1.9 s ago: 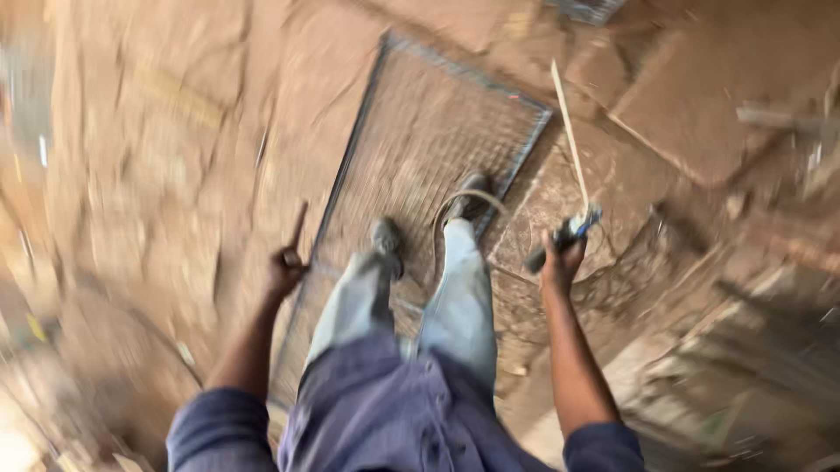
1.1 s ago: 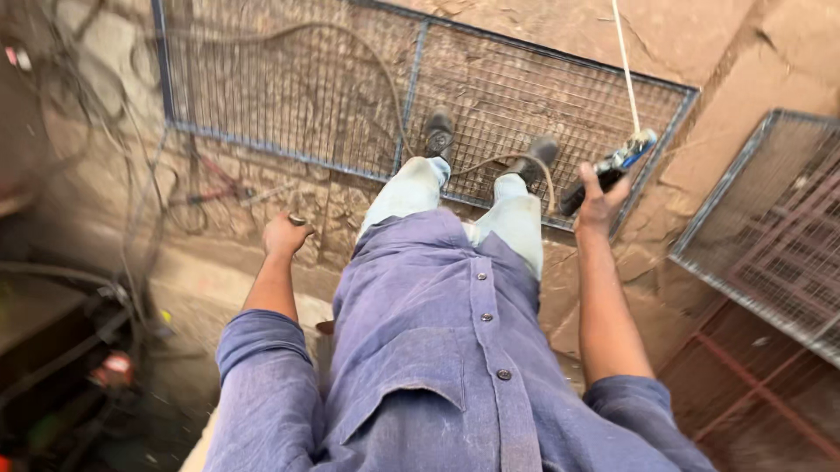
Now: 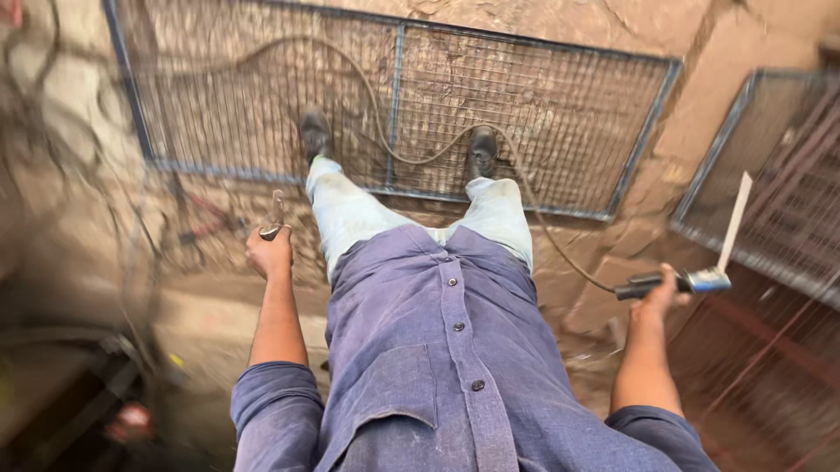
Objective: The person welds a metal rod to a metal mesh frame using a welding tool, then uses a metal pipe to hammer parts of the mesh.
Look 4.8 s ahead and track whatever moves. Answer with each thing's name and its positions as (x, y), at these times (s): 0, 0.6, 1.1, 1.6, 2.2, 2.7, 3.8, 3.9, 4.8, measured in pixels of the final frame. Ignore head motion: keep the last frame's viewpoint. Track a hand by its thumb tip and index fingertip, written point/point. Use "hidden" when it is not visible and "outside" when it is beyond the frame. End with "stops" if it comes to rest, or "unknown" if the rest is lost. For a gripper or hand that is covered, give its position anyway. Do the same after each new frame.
blue and black welding electrode holder: (672, 283) (512, 369) (456, 207) (431, 165) (425, 153) (423, 155) (424, 154) (425, 155) (422, 205)
hammer with metal pipe handle: (274, 216) (240, 101) (380, 89) (395, 86) (402, 85) (400, 86) (400, 85) (400, 85) (398, 92)
left hand: (291, 225)/(275, 228) (238, 115)/(226, 101) (374, 107)/(368, 93) (392, 100)/(388, 88) (398, 98)/(395, 87) (397, 99)/(394, 88) (397, 96)/(394, 83) (397, 96)/(394, 83) (396, 103)/(393, 92)
right hand: (668, 257)/(689, 269) (492, 365)/(524, 382) (441, 203)/(455, 205) (417, 163)/(431, 163) (413, 153)/(420, 156) (412, 153)/(419, 157) (411, 155)/(419, 157) (412, 155)/(419, 158) (411, 202)/(422, 202)

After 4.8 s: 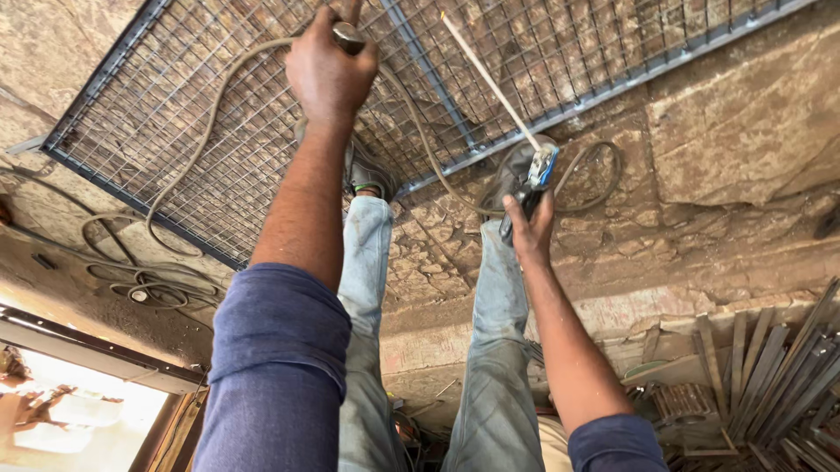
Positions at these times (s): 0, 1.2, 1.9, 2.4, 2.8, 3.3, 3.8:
blue and black welding electrode holder: (532, 186) (522, 202) (524, 198) (526, 196) (526, 197) (543, 212) (593, 288)
hammer with metal pipe handle: (349, 20) (431, 123) (432, 117) (433, 117) (434, 118) (435, 124) (349, 179)
left hand: (363, 44)/(341, 27) (437, 152)/(419, 140) (435, 150)/(421, 139) (439, 151)/(421, 137) (439, 152)/(421, 138) (445, 160)/(430, 139) (348, 213)/(336, 197)
right hand: (508, 198)/(529, 176) (502, 214)/(520, 195) (505, 212)/(520, 196) (507, 210)/(519, 194) (505, 212)/(520, 195) (521, 221)/(542, 200) (570, 289)/(590, 279)

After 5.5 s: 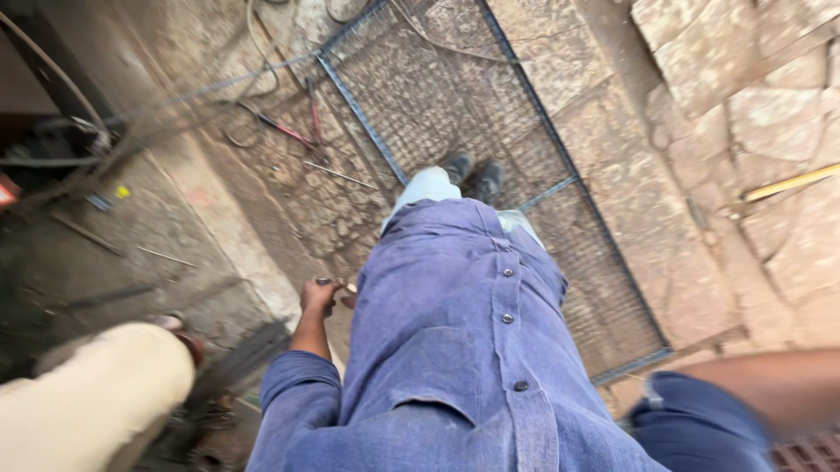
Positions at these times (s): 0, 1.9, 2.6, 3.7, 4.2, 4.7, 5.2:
blue and black welding electrode holder: hidden (556, 3) outside (545, 12) stops
hammer with metal pipe handle: (333, 285) hidden (400, 7) (458, 19) outside outside outside
left hand: (344, 280)/(331, 283) (391, 21)/(371, 20) (404, 26)/(393, 16) outside/(433, 5) (418, 44)/(418, 34) (418, 56)/(418, 51) (405, 71)/(405, 58)
right hand: outside outside outside (499, 26)/(507, 4) outside/(464, 4) outside/(467, 6) outside

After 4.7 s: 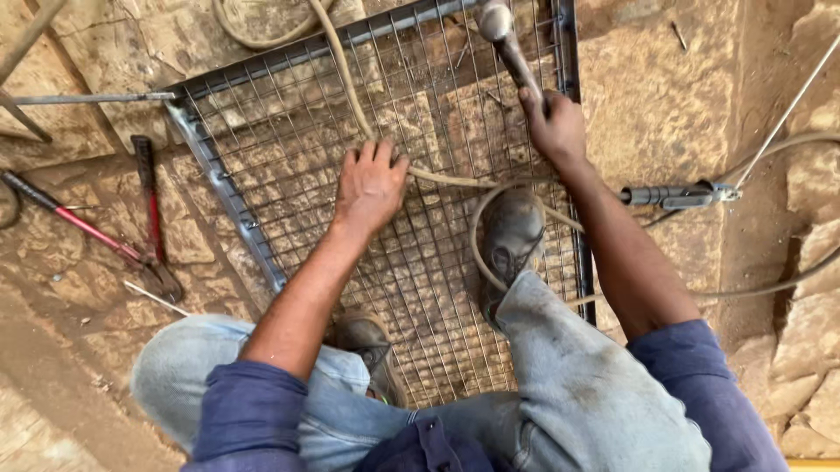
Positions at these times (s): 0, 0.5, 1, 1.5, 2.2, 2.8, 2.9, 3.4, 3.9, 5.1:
hammer with metal pipe handle: (514, 59) (583, 53) (367, 85) (322, 88) (245, 78) (279, 99) (303, 87) (314, 102) (384, 154) (45, 339)
left hand: (400, 166)/(401, 152) (361, 229)/(368, 194) (360, 250)/(376, 233) (363, 262)/(361, 263) (348, 295)/(344, 298) (346, 283)/(343, 289) (352, 282)/(348, 289) (369, 276)/(360, 276) (344, 219)/(262, 136) (140, 293)/(131, 292)
right hand: (528, 83)/(532, 102) (588, 65)/(567, 103) (405, 98)/(417, 101) (355, 99)/(381, 96) (278, 93)/(295, 95) (320, 109)/(334, 105) (349, 103)/(364, 104) (353, 117)/(371, 117) (417, 174)/(431, 165) (744, 193)/(719, 190)

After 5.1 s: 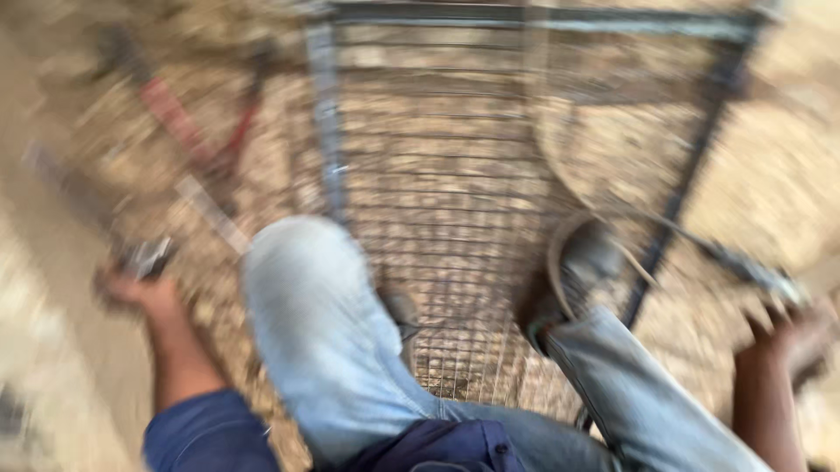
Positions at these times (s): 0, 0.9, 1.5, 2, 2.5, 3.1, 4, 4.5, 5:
blue and black welding electrode holder: (751, 270) (751, 270) (751, 270) (751, 270) (751, 270) (751, 270) outside (703, 249) (680, 239)
hammer with metal pipe handle: (98, 216) (153, 219) stops
left hand: (201, 201)/(192, 197) (470, 179)/(470, 139) (455, 185)/(443, 150) (601, 166)/(668, 156) (516, 142)/(506, 113) (530, 127)/(523, 96) (524, 183)/(536, 131) (523, 190)/(534, 124) (519, 193)/(530, 124)

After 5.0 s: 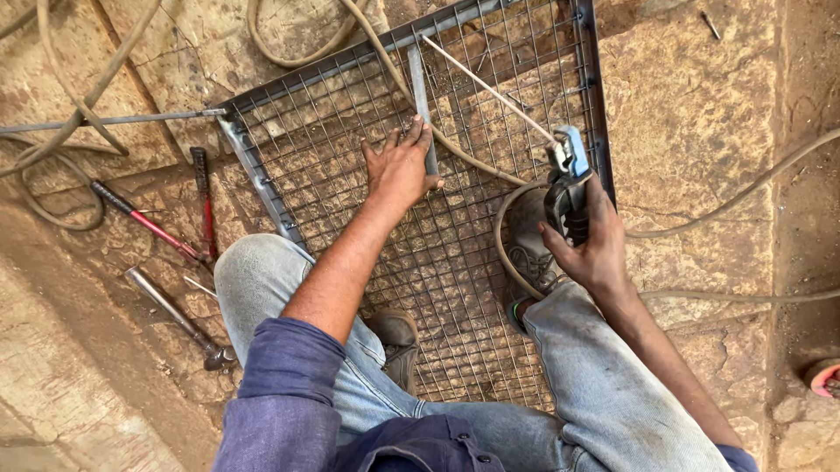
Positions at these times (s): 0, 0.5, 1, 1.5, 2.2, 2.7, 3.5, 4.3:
blue and black welding electrode holder: (568, 185) (585, 173) (580, 174) (572, 166) (570, 166) (570, 167) (596, 167) (695, 196)
short flat metal bar: (423, 110) (423, 112) (424, 109) (422, 110) (421, 110) (422, 109) (423, 110) (442, 119)
left hand: (441, 191)/(426, 128) (442, 190)/(427, 123) (441, 189)/(427, 128) (440, 189)/(427, 122) (440, 189)/(427, 126) (443, 191)/(426, 125) (440, 192)/(426, 128) (462, 178)/(463, 167)
right hand: (546, 222)/(593, 168) (555, 215)/(597, 167) (550, 216)/(590, 165) (542, 211)/(586, 153) (543, 212)/(588, 154) (540, 212)/(586, 156) (558, 212)/(611, 163) (640, 230)/(696, 195)

